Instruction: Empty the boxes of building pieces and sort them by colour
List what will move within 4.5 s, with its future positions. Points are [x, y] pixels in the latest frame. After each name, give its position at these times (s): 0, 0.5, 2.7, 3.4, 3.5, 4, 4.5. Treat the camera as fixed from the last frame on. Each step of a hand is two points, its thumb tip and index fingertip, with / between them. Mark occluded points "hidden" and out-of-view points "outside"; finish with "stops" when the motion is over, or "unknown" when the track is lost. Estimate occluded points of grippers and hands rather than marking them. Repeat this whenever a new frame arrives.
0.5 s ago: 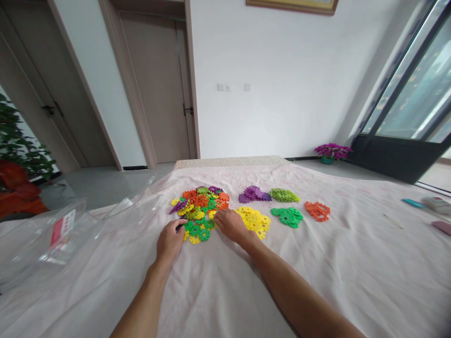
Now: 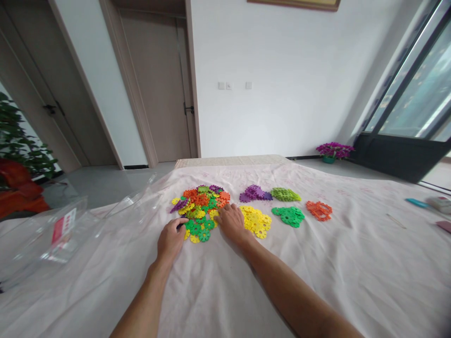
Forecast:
green plastic snowflake disc: [204, 236] [204, 236] [285, 205] [297, 215] stops
yellow plastic snowflake disc: [214, 214] [214, 214] [214, 214] [214, 214] [209, 226] [212, 225] [245, 210]
right hand: [216, 217]/[220, 218] [213, 219]/[215, 217] [285, 202]/[283, 203] [214, 223]/[214, 218] [209, 228]/[212, 222] [216, 226]/[214, 219] [251, 206]/[245, 203]

